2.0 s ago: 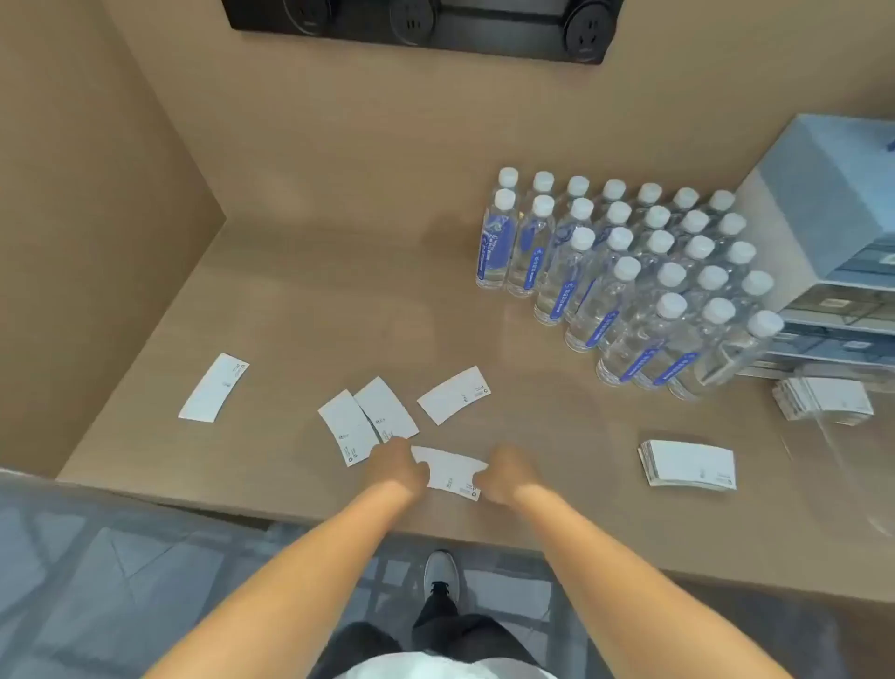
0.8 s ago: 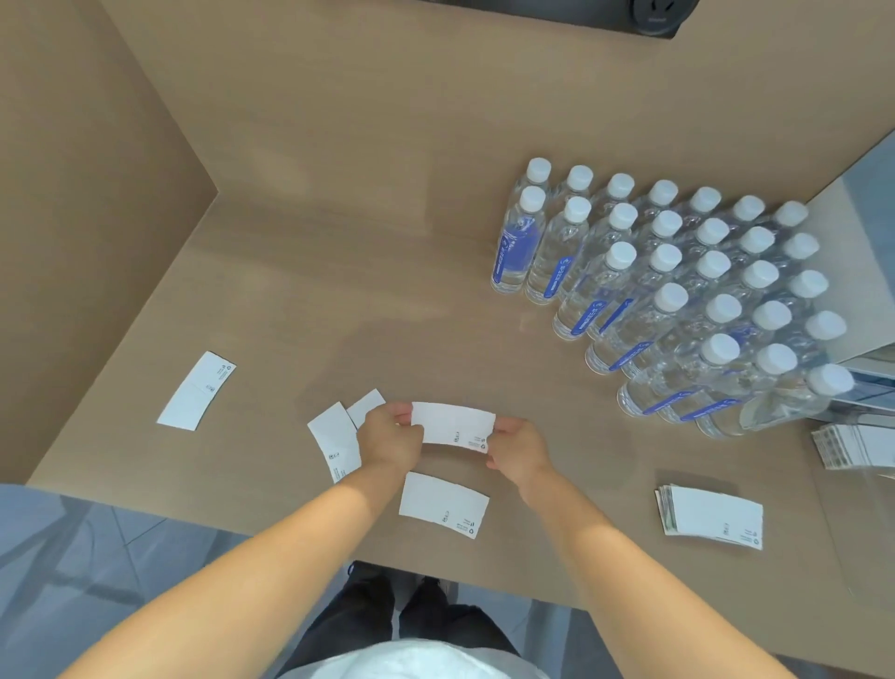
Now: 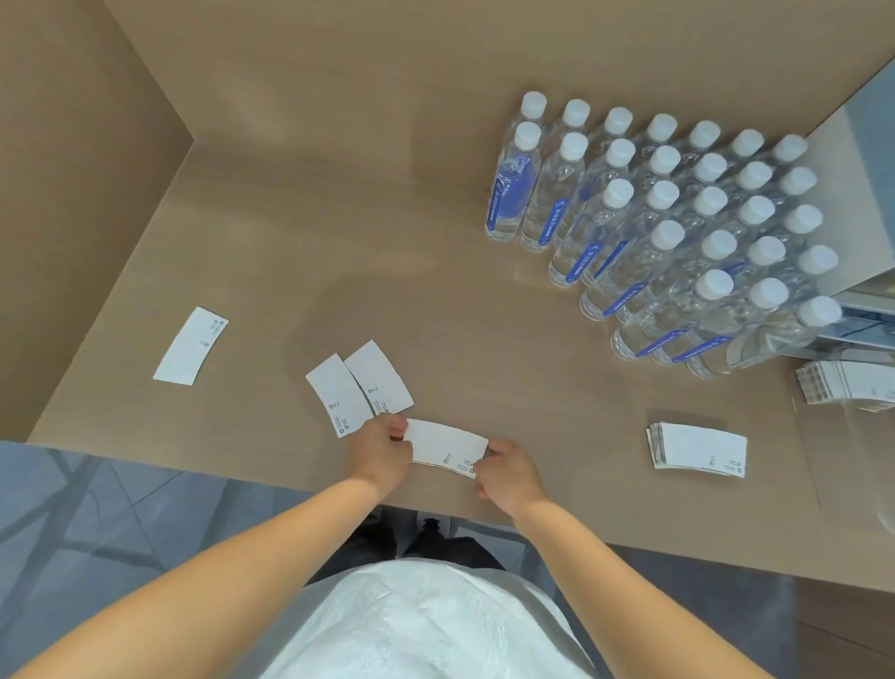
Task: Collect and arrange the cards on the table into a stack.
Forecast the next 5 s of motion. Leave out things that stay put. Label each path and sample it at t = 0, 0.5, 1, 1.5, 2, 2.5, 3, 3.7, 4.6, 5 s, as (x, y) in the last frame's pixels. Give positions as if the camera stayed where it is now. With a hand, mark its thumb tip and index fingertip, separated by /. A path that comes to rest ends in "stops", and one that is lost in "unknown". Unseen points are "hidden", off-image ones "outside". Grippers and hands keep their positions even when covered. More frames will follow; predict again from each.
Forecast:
white curved card: (340, 395) (340, 395) (340, 395) (340, 395) (336, 396) (329, 412) (353, 422) (447, 443) (447, 443) (447, 450)
left hand: (400, 441)/(405, 424) (300, 380)/(304, 371) (287, 368)/(300, 364) (304, 363)/(318, 355) (313, 363)/(303, 373) (299, 387)/(299, 380) (318, 410)/(322, 403) (412, 449)/(406, 438) (407, 438)/(401, 439) (425, 449)/(417, 416)
right hand: (483, 467)/(475, 452) (424, 401)/(424, 393) (363, 433)/(359, 423) (343, 434)/(353, 432) (326, 420)/(347, 417) (341, 439)/(350, 427) (382, 442)/(375, 442) (487, 443)/(472, 454) (477, 446)/(485, 480) (457, 482)/(473, 433)

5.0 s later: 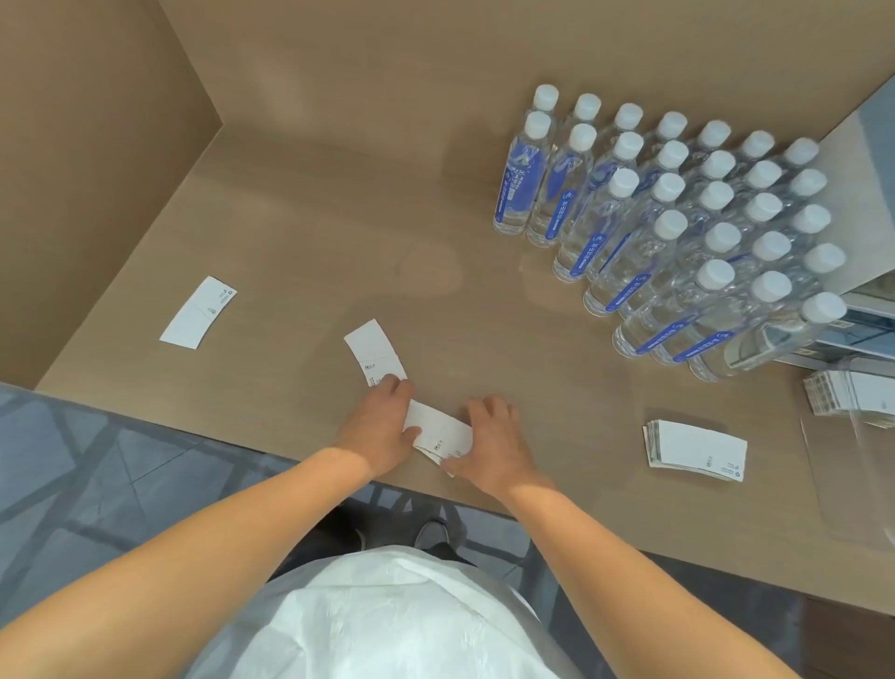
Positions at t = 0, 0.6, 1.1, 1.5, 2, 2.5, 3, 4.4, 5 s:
white curved card: (438, 430) (448, 434) (468, 432) (469, 443) (465, 444) (465, 444) (464, 446) stops
white curved card: (375, 353) (375, 353) (375, 353) (375, 353) (375, 353) (375, 353) (375, 353) (373, 359) (362, 375)
left hand: (416, 426)/(410, 395) (422, 451)/(419, 420) (420, 436)/(426, 406) (435, 451)/(446, 421) (437, 460)/(438, 417) (432, 455)/(439, 424) (427, 462)/(437, 429) (330, 340)/(363, 328) (319, 358)/(343, 345)
right hand: (445, 462)/(465, 416) (500, 446)/(480, 414) (502, 451)/(501, 436) (496, 465)/(500, 443) (494, 467)/(501, 429) (503, 470)/(500, 434) (510, 466)/(501, 431) (367, 393)/(394, 381) (362, 407)/(384, 394)

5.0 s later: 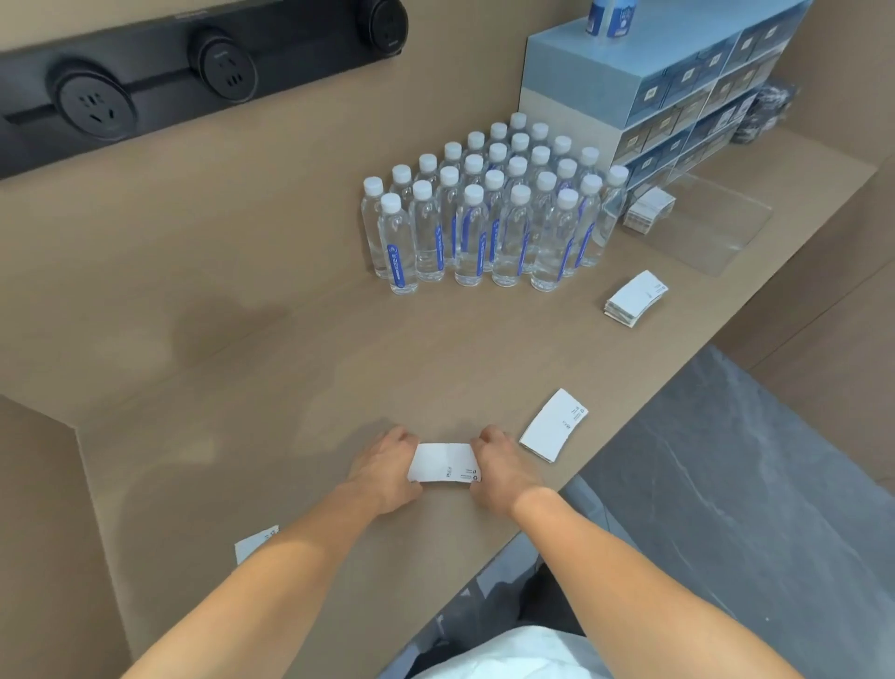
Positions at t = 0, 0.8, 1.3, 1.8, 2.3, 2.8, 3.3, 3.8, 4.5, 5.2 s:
white curved card: (445, 462) (524, 415) (558, 409) (569, 416) (557, 423) (557, 424) (562, 423) (560, 421) (564, 424) (532, 407)
left hand: (412, 481)/(413, 456) (524, 442)/(498, 426) (563, 435)/(528, 412) (573, 440)/(539, 426) (556, 453)/(527, 443) (557, 453)/(541, 443) (535, 453)/(538, 449) (566, 453)/(520, 429) (542, 459)/(526, 445) (517, 444)/(497, 431)
right hand: (478, 474)/(477, 452) (563, 412)/(547, 401) (591, 404)/(566, 391) (599, 407)/(567, 392) (581, 409)/(563, 401) (586, 407)/(561, 397) (589, 394)/(567, 384) (584, 414)/(545, 388) (590, 423)/(576, 409) (560, 405)/(544, 391)

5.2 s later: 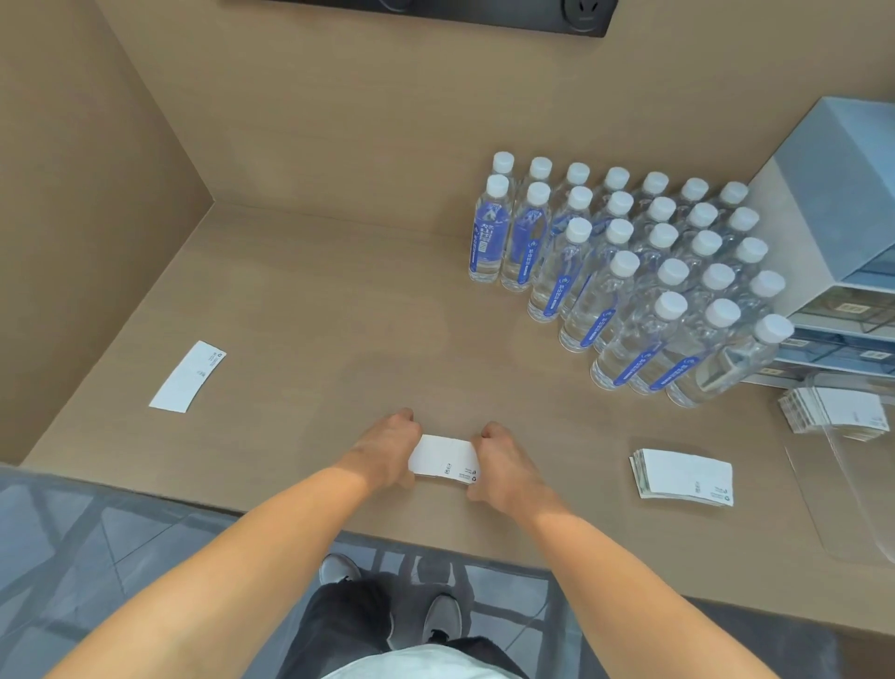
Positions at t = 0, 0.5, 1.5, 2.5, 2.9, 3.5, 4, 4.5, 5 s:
white curved card: (445, 458) (446, 403) (448, 398) (448, 398) (448, 398) (448, 398) hidden hidden hidden
white curved card: (187, 377) (187, 377) (187, 377) (205, 376) (331, 359) (439, 391) (448, 402) stops
left hand: (405, 472)/(405, 446) (409, 421)/(408, 399) (269, 393)/(270, 355) (170, 393)/(172, 368) (300, 375)/(303, 346) (411, 405)/(412, 373) (409, 409)/(423, 385) (417, 418)/(423, 392) (408, 355)/(403, 397)
right hand: (477, 484)/(479, 459) (474, 427)/(477, 405) (380, 394)/(392, 346) (226, 379)/(222, 354) (356, 369)/(350, 342) (464, 409)/(460, 379) (481, 416)/(471, 399) (474, 427)/(476, 383) (476, 401)/(482, 398)

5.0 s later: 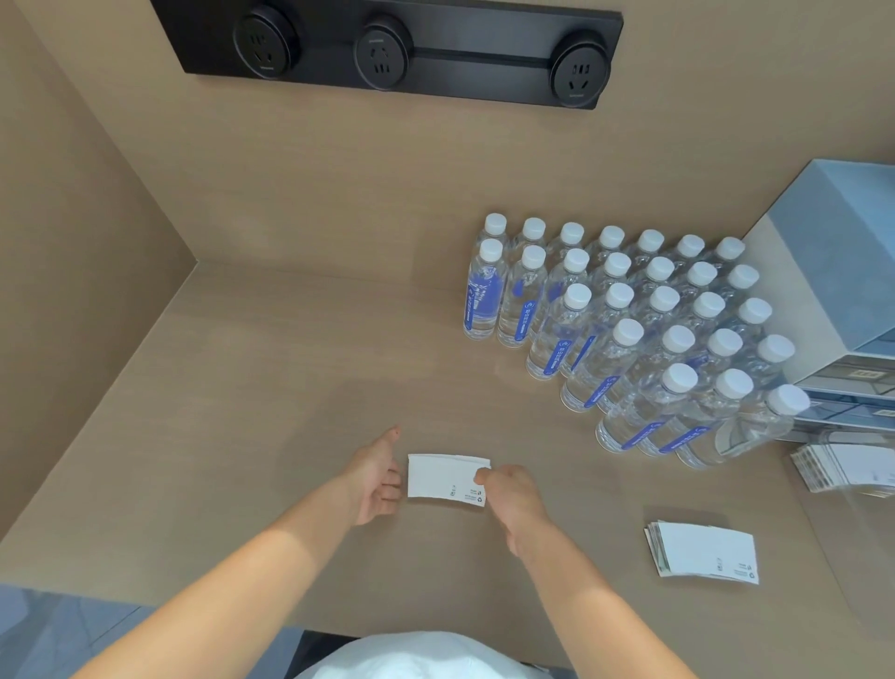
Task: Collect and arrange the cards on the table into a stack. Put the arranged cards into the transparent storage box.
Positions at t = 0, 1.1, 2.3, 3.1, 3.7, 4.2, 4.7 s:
white curved card: (447, 479) (443, 516) (611, 586) (714, 553) (720, 558) (710, 549) (715, 554)
stack of white cards: (702, 552) (702, 552) (702, 552) (702, 552) (702, 552) (714, 559) (731, 559)
left hand: (404, 430)/(400, 471) (410, 537)/(413, 500) (560, 588)/(568, 560) (671, 559)/(674, 531) (608, 489)/(622, 544) (659, 492)/(672, 543) (700, 556)/(710, 549)
right hand: (479, 476)/(486, 474) (472, 540)/(470, 507) (650, 633)/(644, 584) (757, 574)/(733, 544) (796, 518)/(773, 535) (761, 526)/(743, 551) (761, 566)/(752, 572)

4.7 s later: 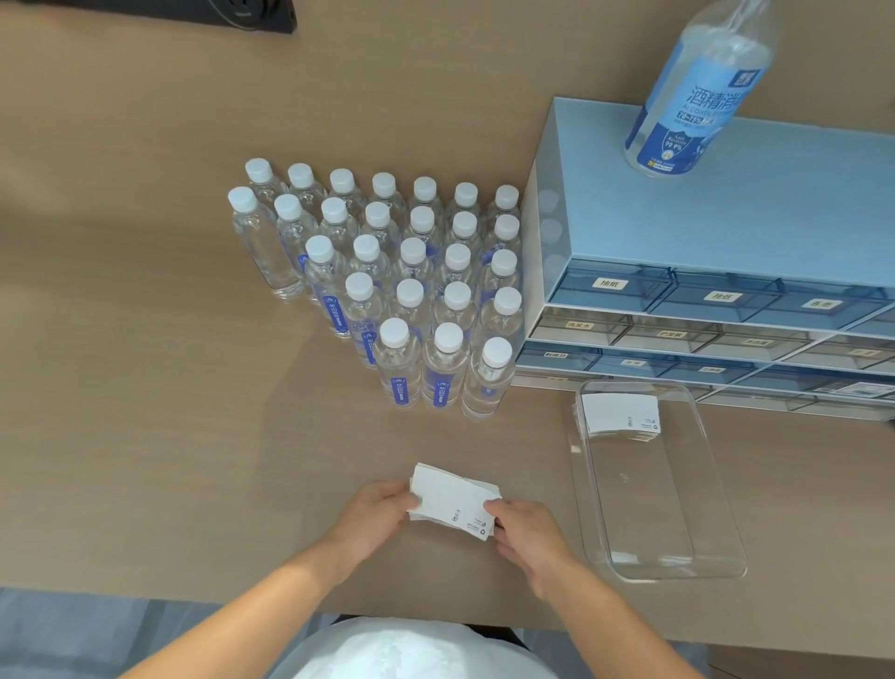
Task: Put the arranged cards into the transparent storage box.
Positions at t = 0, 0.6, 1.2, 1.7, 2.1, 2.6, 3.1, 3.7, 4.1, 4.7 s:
white curved card: (454, 501) (448, 510) (473, 523) (460, 501) (460, 507) (437, 462) (433, 450) (449, 492) (464, 510) (449, 511)
stack of white cards: (454, 505) (458, 499) (485, 502) (476, 512) (478, 524) (458, 529) (458, 529) (458, 529) (475, 521) (450, 524)
left hand: (420, 504)/(435, 497) (410, 514)/(385, 532) (433, 539)/(470, 464) (451, 535)/(451, 479) (453, 538)/(455, 484) (448, 486)/(428, 455) (446, 477)/(427, 446) (447, 514)/(441, 468) (448, 534)/(445, 482) (412, 515)/(426, 487)
right hand: (489, 510)/(480, 516) (482, 518)/(469, 514) (500, 504)/(497, 515) (488, 530)/(485, 523) (498, 536)/(490, 537) (502, 539)/(494, 545) (511, 532)/(504, 538) (500, 536)/(497, 546) (480, 523)/(492, 478) (485, 528)/(469, 497)

